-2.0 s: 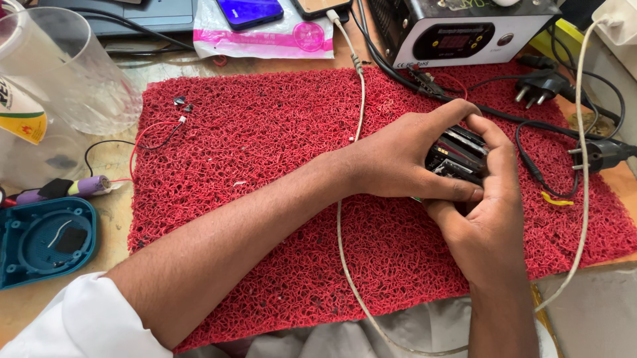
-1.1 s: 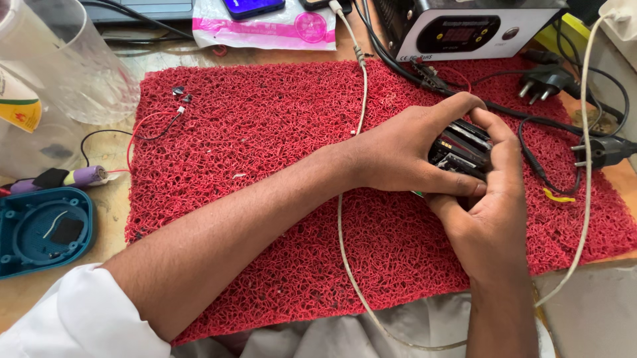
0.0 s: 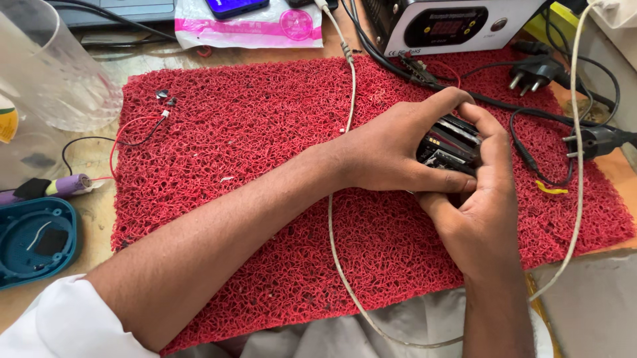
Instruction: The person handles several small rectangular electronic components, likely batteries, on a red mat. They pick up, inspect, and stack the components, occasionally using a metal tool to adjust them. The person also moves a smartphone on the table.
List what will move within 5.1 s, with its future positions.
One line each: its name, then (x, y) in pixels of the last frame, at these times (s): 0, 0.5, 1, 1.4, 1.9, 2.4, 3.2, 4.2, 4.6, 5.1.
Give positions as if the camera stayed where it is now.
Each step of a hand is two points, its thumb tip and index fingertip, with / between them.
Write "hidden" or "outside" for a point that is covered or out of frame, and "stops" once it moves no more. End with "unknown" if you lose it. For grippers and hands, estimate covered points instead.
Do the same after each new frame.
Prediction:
left hand: (466, 185)/(477, 112) (465, 186)/(473, 114) (467, 187)/(474, 112) (470, 188)/(474, 114) (467, 187)/(475, 110) (468, 188)/(473, 113) (466, 186)/(471, 115) (466, 186)/(471, 117) (468, 186)/(474, 113) (453, 172)/(479, 106)

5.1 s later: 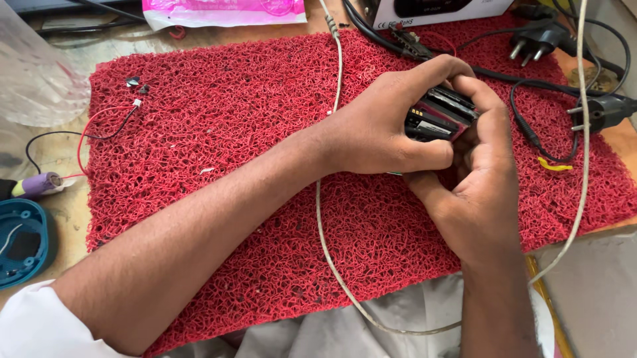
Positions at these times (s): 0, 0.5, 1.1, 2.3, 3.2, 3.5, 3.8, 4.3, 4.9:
stack of phone batteries: (438, 117) (437, 118) (433, 119) (424, 123) (420, 138) (420, 136) (425, 139) (408, 151) (408, 152)
black battery with QR code label: hidden (474, 104) (475, 109) (488, 125) (482, 132) (473, 126) (477, 124) (478, 144) (477, 143)
left hand: (445, 151)/(472, 77) (446, 132)/(468, 65) (456, 131)/(471, 66) (452, 133)/(460, 93) (434, 135)/(445, 123) (436, 143)/(446, 130) (444, 148)/(455, 124) (420, 126)/(428, 128) (424, 130)/(427, 130)
right hand: (402, 164)/(453, 78) (439, 130)/(482, 78) (444, 131)/(484, 80) (458, 131)/(501, 93) (506, 136)/(496, 103) (496, 127)/(480, 105) (496, 125)/(484, 104) (493, 139)/(512, 95) (488, 141)/(508, 94)

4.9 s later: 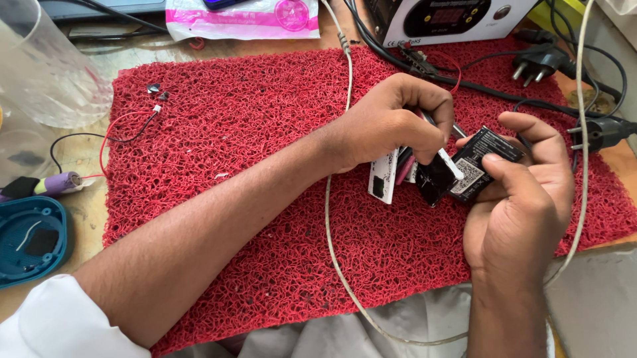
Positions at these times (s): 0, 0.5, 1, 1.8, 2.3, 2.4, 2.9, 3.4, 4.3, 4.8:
black battery with QR code label: (482, 163) (482, 161) (481, 161) (486, 158) (479, 170) (478, 174) (486, 182) stops
left hand: (432, 149)/(434, 149) (439, 149)/(440, 149) (438, 155)/(442, 150) (443, 148)/(441, 144) (429, 159)/(441, 160) stops
right hand: (492, 161)/(510, 118) (486, 159)/(505, 118) (484, 160)/(499, 122) (488, 158)/(511, 116) (497, 171)/(491, 139) (499, 179)/(483, 152) (504, 194)/(482, 177) (502, 193)/(483, 182) (500, 197)/(480, 184) (497, 198)/(476, 183)

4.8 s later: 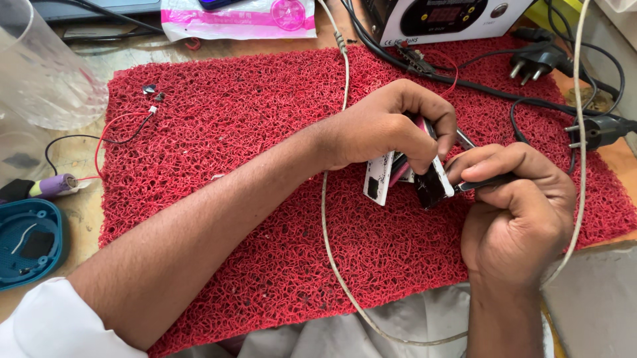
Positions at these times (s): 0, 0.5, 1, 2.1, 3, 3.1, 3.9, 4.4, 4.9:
black battery with QR code label: (484, 182) (483, 181) (482, 180) (476, 167) (476, 165) stops
left hand: (428, 158)/(436, 162) (426, 160)/(434, 163) (427, 159)/(434, 163) (429, 164)/(437, 163) (428, 168)/(437, 161) (429, 168)/(438, 161) (431, 170)/(439, 161) stops
right hand: (495, 198)/(474, 183) (493, 196)/(473, 181) (493, 196)/(472, 179) (481, 181)/(473, 157) (479, 183)/(471, 155) (479, 183)/(471, 155) (479, 177)/(472, 148) stops

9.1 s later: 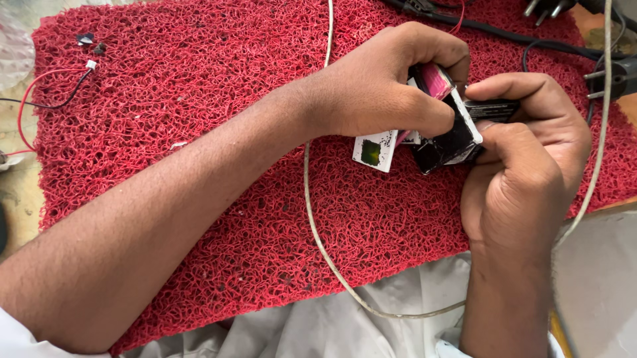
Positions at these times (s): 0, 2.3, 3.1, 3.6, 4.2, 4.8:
right hand: (487, 128)/(488, 91) (488, 128)/(487, 92) (489, 128)/(485, 97) (489, 129)/(484, 102) stops

